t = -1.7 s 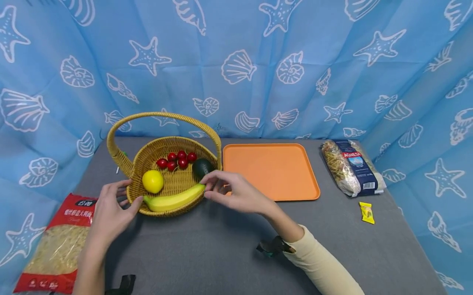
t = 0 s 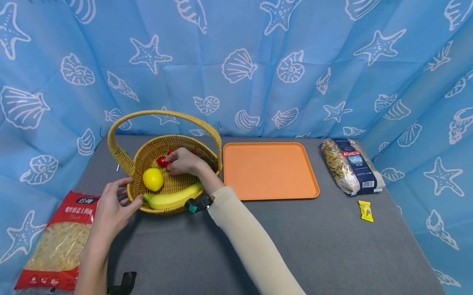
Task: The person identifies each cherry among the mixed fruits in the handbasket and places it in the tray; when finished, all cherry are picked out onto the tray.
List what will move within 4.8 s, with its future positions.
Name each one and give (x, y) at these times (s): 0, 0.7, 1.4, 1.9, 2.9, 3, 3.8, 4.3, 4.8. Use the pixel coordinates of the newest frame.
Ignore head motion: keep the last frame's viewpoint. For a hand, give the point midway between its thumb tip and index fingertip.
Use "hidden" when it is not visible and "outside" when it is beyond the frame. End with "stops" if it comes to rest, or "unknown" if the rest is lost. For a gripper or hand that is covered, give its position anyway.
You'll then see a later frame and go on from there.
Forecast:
red cherry: (169, 166) (173, 167) (219, 171) (247, 153) (234, 153) stops
right hand: (171, 165) (173, 164) (222, 171) (249, 153) (235, 154) (235, 154) (238, 149) (236, 148) (210, 165)

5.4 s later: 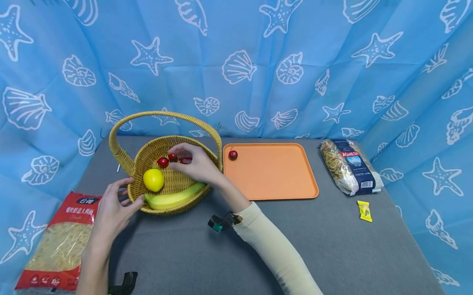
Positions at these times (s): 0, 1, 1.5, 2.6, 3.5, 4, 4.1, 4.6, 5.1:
red cherry: (185, 161) (167, 164) (167, 166) (185, 162) (256, 148) (249, 152) stops
right hand: (173, 159) (169, 168) (169, 169) (188, 164) (259, 147) (251, 151) (251, 151) (251, 151) (251, 147)

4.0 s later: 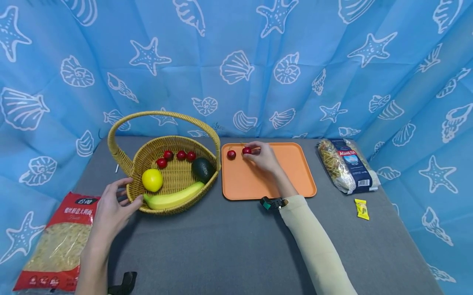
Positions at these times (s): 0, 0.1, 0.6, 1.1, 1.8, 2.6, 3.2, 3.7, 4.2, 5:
right hand: (249, 151) (249, 151) (249, 151) (249, 147) (219, 160) (168, 158) (164, 160) (164, 164) (166, 161) (167, 173)

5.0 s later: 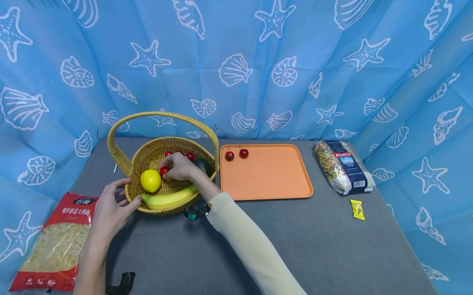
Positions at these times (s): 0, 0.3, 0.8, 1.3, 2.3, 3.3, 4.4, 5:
red cherry: (164, 171) (163, 166) (176, 168) (240, 149) (258, 151) hidden (256, 152) (256, 152)
red cherry: (180, 155) (180, 155) (180, 155) (180, 155) (180, 155) (180, 155) (180, 155) (174, 167)
right hand: (166, 173) (164, 168) (178, 170) (243, 151) (260, 151) (256, 146) (176, 159) (168, 155)

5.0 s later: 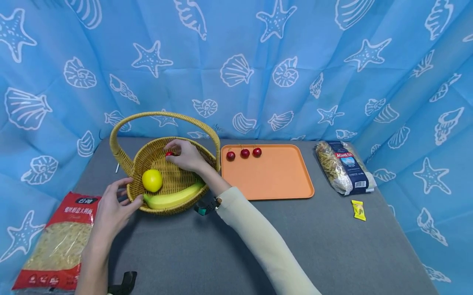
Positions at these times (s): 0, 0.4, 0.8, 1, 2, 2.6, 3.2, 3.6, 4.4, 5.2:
red cherry: (176, 167) (172, 174) (169, 177) (167, 178) (170, 177) (201, 168) (241, 161) (235, 170) (232, 175) (232, 176)
right hand: (170, 155) (166, 165) (167, 170) (168, 175) (172, 177) (205, 168) (242, 162) (237, 172) (236, 177) (236, 167)

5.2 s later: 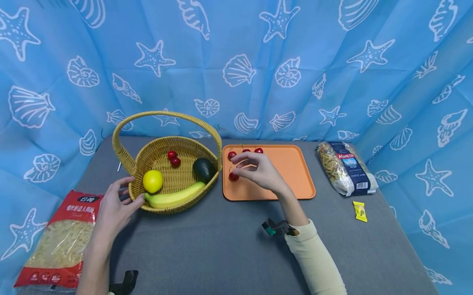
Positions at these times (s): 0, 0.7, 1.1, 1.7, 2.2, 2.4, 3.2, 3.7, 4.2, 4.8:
red cherry: (175, 162) (175, 162) (172, 164) (165, 167) (166, 164) (168, 160) (230, 166) (247, 171) stops
right hand: (237, 168) (181, 166) (169, 158) (167, 167) (168, 165) (169, 163) (233, 169) (250, 172) (250, 174) (252, 169)

